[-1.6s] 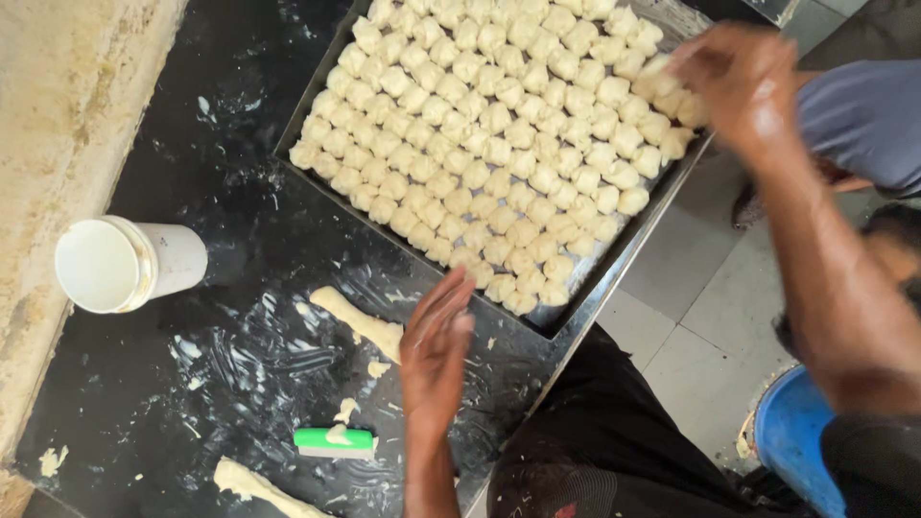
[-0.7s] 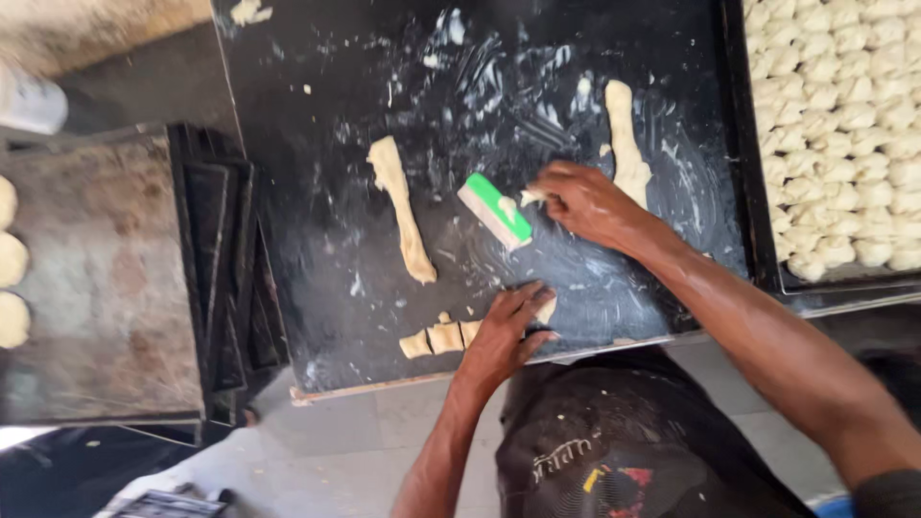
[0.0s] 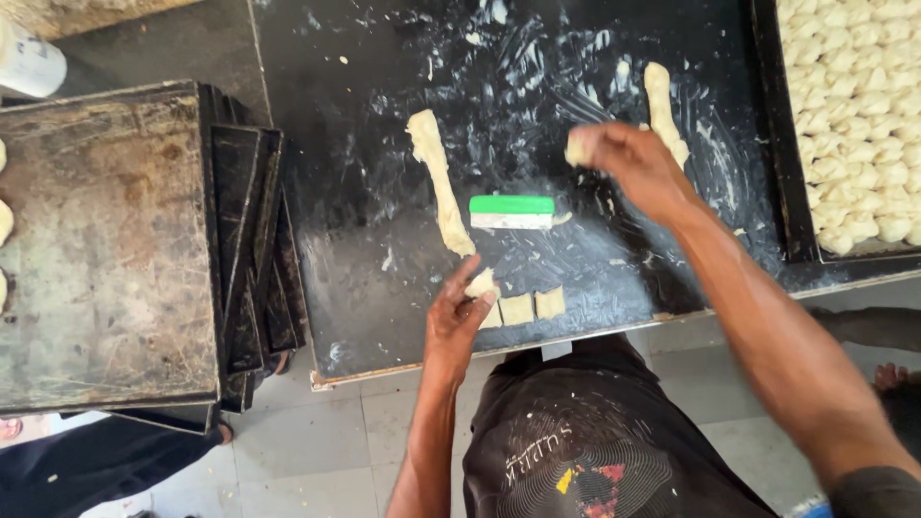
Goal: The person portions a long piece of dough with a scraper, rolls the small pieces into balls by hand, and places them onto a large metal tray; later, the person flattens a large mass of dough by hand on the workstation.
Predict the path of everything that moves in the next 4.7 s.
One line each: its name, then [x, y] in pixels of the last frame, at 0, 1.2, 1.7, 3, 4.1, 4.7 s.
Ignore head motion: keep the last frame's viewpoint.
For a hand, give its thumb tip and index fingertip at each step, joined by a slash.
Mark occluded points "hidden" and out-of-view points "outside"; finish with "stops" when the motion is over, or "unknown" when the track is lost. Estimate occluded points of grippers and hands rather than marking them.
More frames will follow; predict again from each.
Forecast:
small dough piece: [482, 285] [573, 280] [624, 255] hidden hidden hidden
small dough piece: hidden hidden hidden [597, 282] [558, 266] [584, 295]
left hand: [490, 300]/[477, 269] [575, 292]/[591, 273] [654, 254]/[657, 236] [512, 279]/[514, 259] [559, 272]/[556, 254] [575, 304]/[588, 277]
right hand: [581, 158]/[572, 145] [599, 293]/[600, 264] [703, 256]/[698, 210] unknown

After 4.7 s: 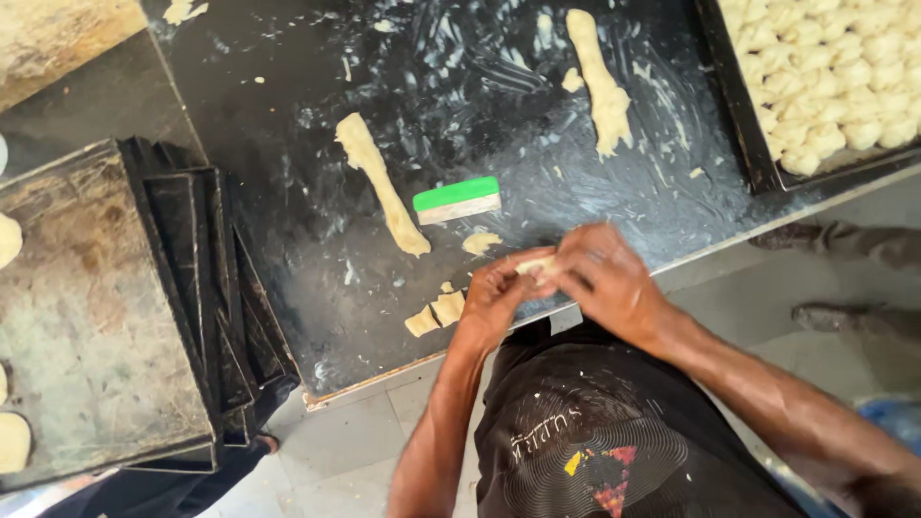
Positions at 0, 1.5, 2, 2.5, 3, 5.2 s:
small dough piece: [537, 268] outside hidden hidden hidden hidden
small dough piece: [449, 307] hidden [439, 309] [426, 297] [496, 295] hidden
small dough piece: [420, 322] [420, 322] [420, 322] [420, 322] [420, 322] [407, 339]
left hand: [535, 276]/[545, 246] [614, 134]/[624, 118] [456, 309]/[441, 279] [400, 313]/[402, 286] [479, 314]/[484, 282] [454, 322]/[429, 296]
right hand: [555, 284]/[545, 256] outside unknown

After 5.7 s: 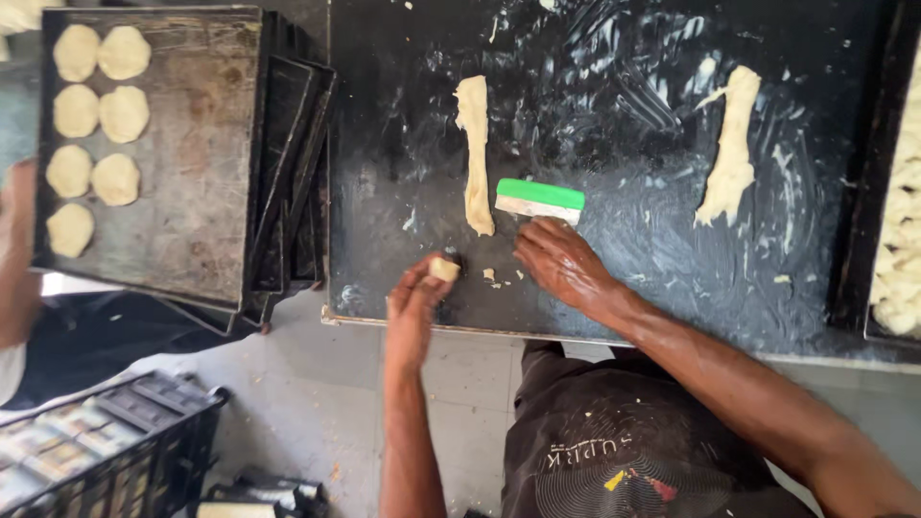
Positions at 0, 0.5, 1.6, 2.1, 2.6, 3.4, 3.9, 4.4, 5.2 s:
long dough strip: [476, 154] [476, 154] [476, 154] [476, 154] [476, 154] [469, 209] [614, 313] stops
long dough strip: [732, 147] [732, 147] [732, 147] [732, 147] [732, 147] [732, 147] [732, 147] [711, 229] [676, 239]
small dough piece: [443, 268] [538, 325] outside hidden hidden hidden hidden hidden hidden
left hand: [435, 278]/[438, 258] [548, 323]/[561, 291] [840, 240]/[854, 227] [765, 193]/[767, 187] [460, 292]/[461, 280] [449, 243]/[428, 191] [649, 222]/[652, 212] [684, 221]/[676, 210] [522, 275]/[523, 257]
right hand: [530, 263]/[526, 249] [564, 325]/[569, 290] [882, 263]/[879, 246] unknown

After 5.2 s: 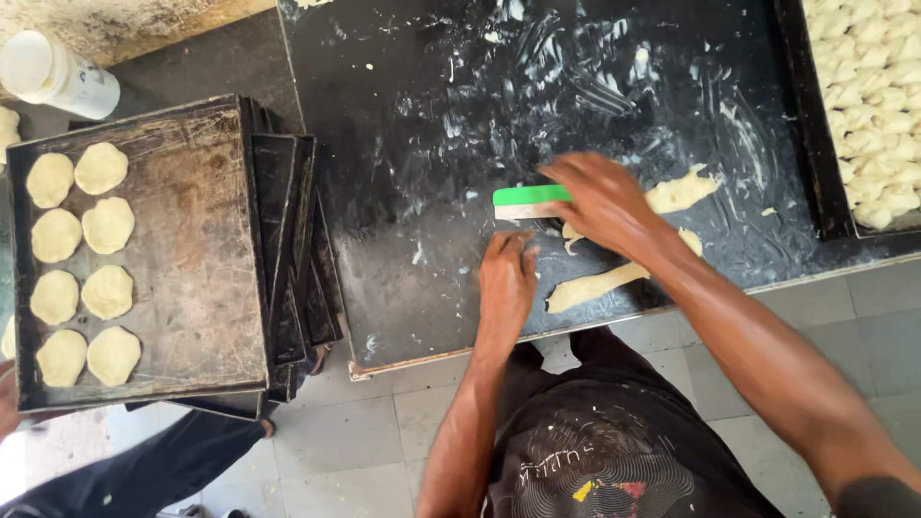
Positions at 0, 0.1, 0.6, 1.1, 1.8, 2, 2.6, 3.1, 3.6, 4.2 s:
green-handled dough scraper: [530, 201] [514, 202] [534, 257] [597, 232] [591, 174] [576, 155] [679, 128] [718, 123] [702, 112] [702, 112]
long dough strip: [619, 276] [619, 276] [629, 270] [583, 281] [603, 277] stops
long dough strip: [666, 197] [666, 197] [666, 197] [666, 197] [666, 197] [666, 197] [627, 203] [610, 202] stops
small dough piece: hidden hidden hidden hidden hidden hidden [593, 205] [532, 199] [597, 184] [651, 192]
left hand: [537, 253]/[532, 236] [552, 280]/[540, 262] [521, 314]/[520, 303] [542, 307]/[538, 296] [519, 308]/[521, 291] [512, 306]/[515, 287] [597, 218]/[583, 186] [531, 208]/[530, 187] [609, 195]/[595, 174] [650, 193]/[651, 175]
right hand: [551, 215]/[550, 168] [515, 213]/[505, 162] [540, 278]/[538, 249] [592, 250]/[601, 221] [586, 193]/[601, 160] [576, 170]/[589, 136] [676, 149]/[699, 113] [704, 90]/[720, 62] [679, 205]/[677, 190] [737, 241]/[734, 220]

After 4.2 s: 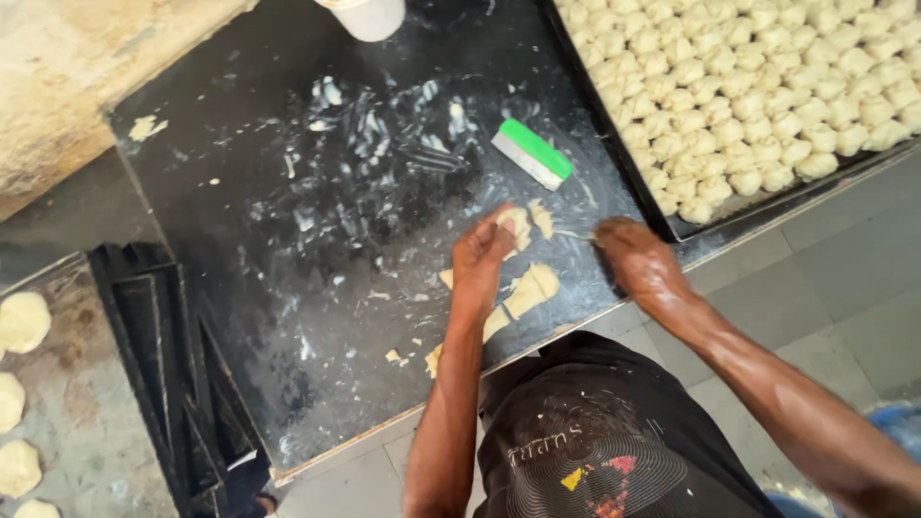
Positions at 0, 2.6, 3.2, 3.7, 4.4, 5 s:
small dough piece: hidden [527, 208] [504, 280] [480, 314] [539, 193] [716, 83]
left hand: [510, 228]/[511, 208] [526, 225]/[536, 198] [503, 287]/[506, 264] [478, 308]/[494, 283] [537, 254]/[535, 235] [647, 123]/[662, 94]
right hand: [604, 249]/[594, 231] [594, 180]/[572, 165] [532, 289]/[525, 271] [496, 328]/[481, 305] [587, 266]/[564, 217] [732, 93]/[723, 79]

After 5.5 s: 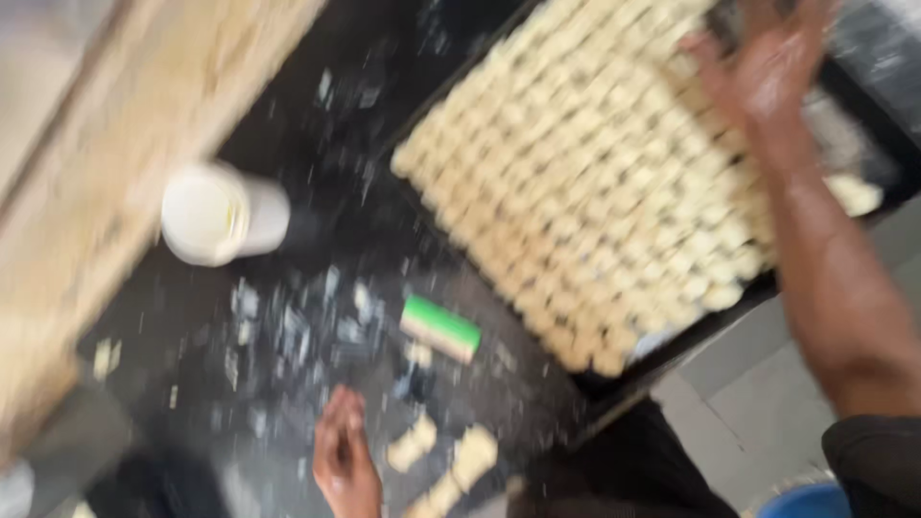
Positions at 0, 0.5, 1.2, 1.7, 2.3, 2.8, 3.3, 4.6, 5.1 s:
small dough piece: hidden hidden outside outside [485, 428] hidden hidden hidden hidden
small dough piece: hidden hidden hidden hidden hidden hidden [474, 443] [381, 450] [440, 492]
left hand: [362, 410]/[362, 392] [410, 457]/[399, 443] outside/[424, 503] outside [479, 428]/[489, 400] [469, 360]/[477, 340] [484, 466]/[479, 440] [384, 460]/[377, 438] [444, 505]/[433, 464]
right hand: [682, 55]/outside [462, 433]/[450, 396] outside outside/[414, 515] [501, 469]/[480, 452] unknown

